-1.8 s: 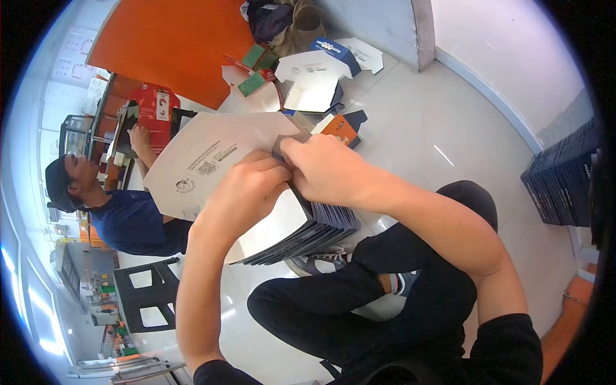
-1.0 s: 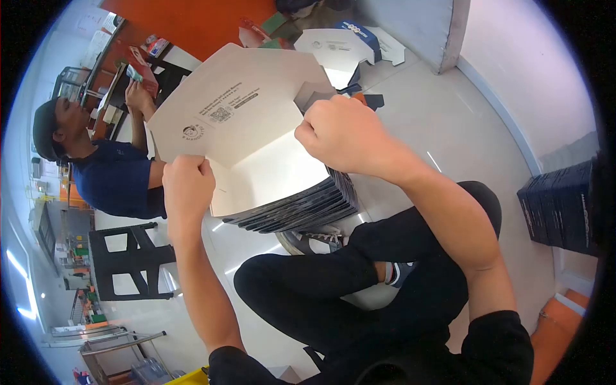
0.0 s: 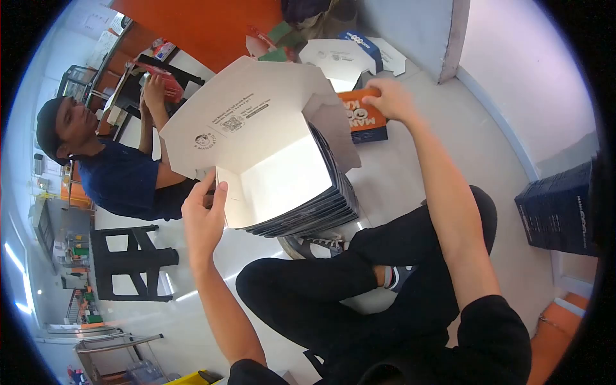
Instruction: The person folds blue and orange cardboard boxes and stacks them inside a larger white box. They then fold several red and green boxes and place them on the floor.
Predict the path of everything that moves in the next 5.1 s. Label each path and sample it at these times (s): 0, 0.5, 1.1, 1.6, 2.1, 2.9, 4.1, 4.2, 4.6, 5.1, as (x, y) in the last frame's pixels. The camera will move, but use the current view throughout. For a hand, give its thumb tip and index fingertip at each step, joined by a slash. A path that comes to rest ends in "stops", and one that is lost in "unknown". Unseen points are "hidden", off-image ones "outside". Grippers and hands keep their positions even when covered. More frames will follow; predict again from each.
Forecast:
tall stack of nested blue boxes: (303, 197) (313, 207) (313, 207) (313, 207) (313, 207) (313, 207) (313, 210) (312, 209) (312, 206) (299, 212)
blue and orange cardboard box: (364, 115) (397, 106) (197, 168) (216, 148) (218, 163) (243, 136) (264, 109) (264, 107) (271, 146) (249, 150)
left hand: (221, 182)/(217, 171) (347, 260)/(298, 215) (132, 182)/(150, 161) (182, 154)/(190, 149) (252, 196)/(229, 158) (282, 177)/(293, 137) (291, 141)/(298, 128) (297, 143)/(302, 130) (221, 151)/(205, 141) (203, 157)/(201, 162)
right hand: (364, 104)/(365, 94) (498, 56)/(485, 7) (338, 229)/(287, 87) (290, 179)/(270, 114) (301, 181)/(254, 127) (313, 137)/(307, 128) (329, 139)/(328, 136) (328, 138)/(327, 131) (335, 131)/(328, 123) (332, 133)/(325, 126)

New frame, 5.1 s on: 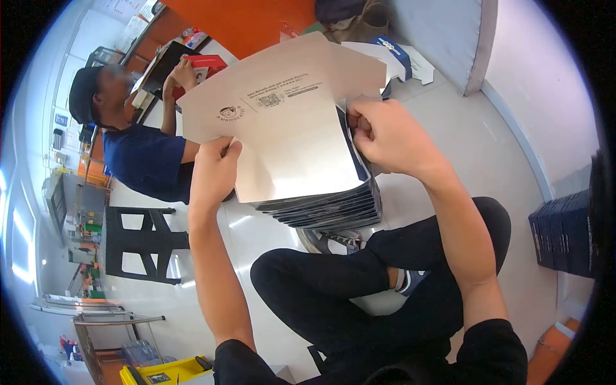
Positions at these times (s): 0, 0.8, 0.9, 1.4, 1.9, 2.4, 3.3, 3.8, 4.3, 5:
tall stack of nested blue boxes: (322, 204) (348, 200) (342, 200) (341, 195) (347, 204) (347, 209) (344, 193) (355, 176) (349, 201) (361, 198)
blue and orange cardboard box: (286, 135) (316, 126) (323, 129) (325, 125) (313, 137) (312, 140) (312, 143) (310, 141) (312, 179) (312, 183)
blue and orange cardboard box: hidden hidden hidden hidden hidden hidden hidden (373, 98) (373, 98) (442, 135)
blue and orange cardboard box: (377, 60) (377, 60) (377, 60) (377, 60) (377, 60) (377, 60) (377, 60) (377, 60) (377, 60) (456, 104)
left hand: (237, 140)/(233, 145) (241, 158)/(257, 152) (251, 174)/(258, 152) (255, 175)/(258, 160) (248, 157)/(253, 155) (259, 167)/(263, 163) (263, 174)/(265, 167) (284, 209)/(270, 178) (284, 226)/(268, 196) (281, 225)/(269, 198)
right hand: (364, 128)/(358, 122) (372, 122)/(368, 110) (363, 126)/(366, 114) (369, 123)/(367, 112) (360, 108)/(371, 116) (362, 112)/(380, 121) (412, 66)/(419, 75) (377, 129)/(394, 119) (382, 118)/(391, 109) (469, 136)/(468, 132)

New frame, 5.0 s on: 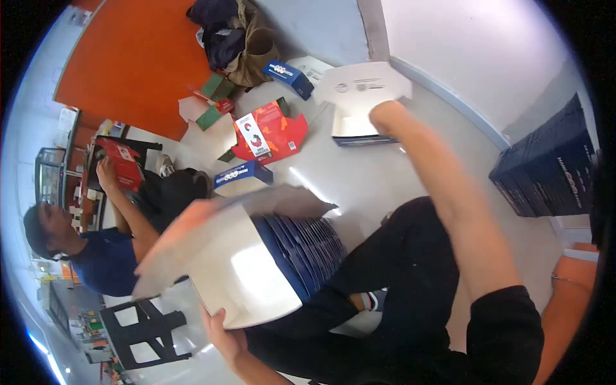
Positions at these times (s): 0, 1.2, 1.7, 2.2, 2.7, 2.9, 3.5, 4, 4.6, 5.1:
tall stack of nested blue boxes: (289, 252) (264, 292) stops
blue and orange cardboard box: (226, 269) (213, 259) (213, 259) (213, 259) (213, 259) (213, 259) (213, 259) (213, 259) (213, 259) hidden
blue and orange cardboard box: (364, 138) (448, 296) (427, 306) (416, 312) (289, 347) (254, 357) (262, 359) (243, 360) (251, 360) (248, 299)
blue and orange cardboard box: (361, 104) (488, 223) (490, 229) (494, 252) (546, 209) (478, 84) (422, 135) stops
left hand: (220, 309)/(207, 285) outside/(355, 267) (429, 317)/(413, 256) outside/(385, 308) outside/(234, 380) outside/(222, 381) outside outside (283, 376)/(270, 372) outside
right hand: (388, 130)/(386, 126) (472, 376)/(464, 354) (424, 324)/(421, 310) (392, 379)/(404, 376) unknown

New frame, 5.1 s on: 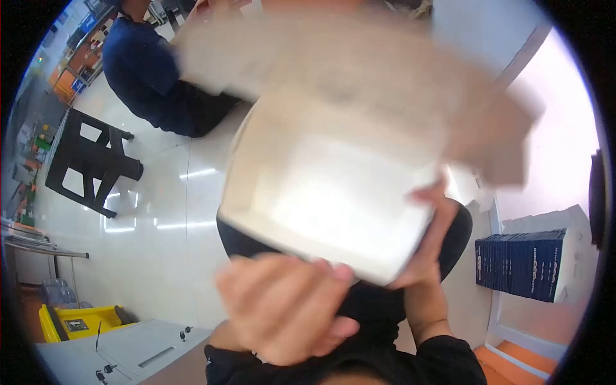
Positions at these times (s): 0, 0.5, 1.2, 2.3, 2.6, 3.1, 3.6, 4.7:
tall stack of nested blue boxes: (351, 167) (351, 167) (351, 167) (392, 126) (395, 125) (392, 131) (391, 131) (386, 157)
blue and orange cardboard box: (346, 159) (380, 76) (368, 83) (394, 75) (396, 73) (404, 90) (393, 91) (376, 89)
left hand: (355, 312)/(334, 264) (315, 98)/(316, 79) (335, 111)/(343, 75) (399, 144)/(417, 135) (398, 140)/(420, 136) (403, 105)/(422, 105) (401, 113)/(413, 110) (388, 138)/(412, 118)
right hand: (354, 263)/(401, 188) (410, 140)/(435, 64) (388, 153)/(418, 77) (420, 158)/(430, 143) (424, 156)/(430, 151) (425, 165)/(426, 158) (414, 149)/(421, 149) (467, 92)/(473, 83)

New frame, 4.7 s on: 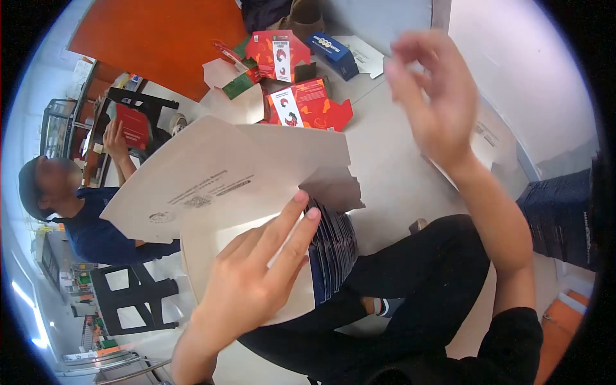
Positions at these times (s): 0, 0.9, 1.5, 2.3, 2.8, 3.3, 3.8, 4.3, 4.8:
tall stack of nested blue boxes: (329, 245) (277, 234) (299, 274) (299, 274) (299, 274) (299, 274) (299, 274) (323, 248) (307, 252)
blue and orange cardboard box: (236, 217) (233, 219) (182, 241) hidden hidden hidden hidden hidden hidden
blue and orange cardboard box: (341, 55) (318, 25) (176, 250) (181, 246) (176, 240) (197, 233) (201, 235) (207, 230) (216, 246)
left hand: (296, 260)/(310, 215) (177, 249)/(175, 217) (193, 268)/(181, 233) (189, 323)/(139, 309) (236, 307)/(236, 286) (252, 303)/(266, 286) (283, 304)/(296, 294) (273, 304)/(290, 291) (278, 312)/(295, 303)
right hand: (389, 72)/(391, 44) (358, 27)/(356, 33) (370, 333)/(351, 356) (288, 277)/(262, 276) (282, 273)/(281, 192) (306, 278)/(297, 246) (317, 284)/(311, 264) (321, 279)/(314, 268) (320, 286)/(315, 274)

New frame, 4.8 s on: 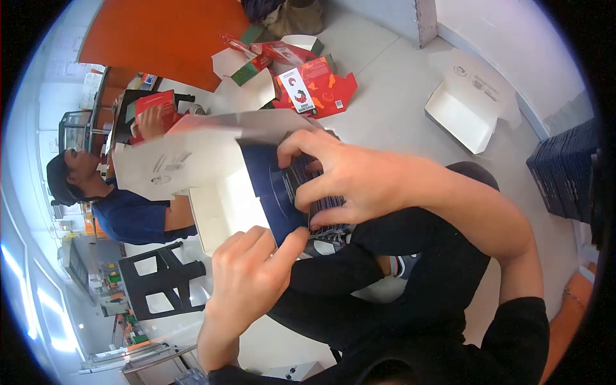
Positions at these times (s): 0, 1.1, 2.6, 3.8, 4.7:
tall stack of nested blue boxes: (313, 197) (306, 187) (287, 225) (291, 223) (291, 217)
blue and orange cardboard box: (226, 183) (222, 170) (224, 182) (253, 173) (243, 164)
left hand: (283, 246)/(297, 234) (260, 188)/(270, 170) (241, 228)/(208, 187) (218, 230)/(216, 198) (216, 236)/(212, 204)
right hand: (321, 219)/(313, 204) (321, 192)/(315, 189) (322, 197)/(307, 188) (315, 147)/(292, 120) (479, 153)/(479, 141)

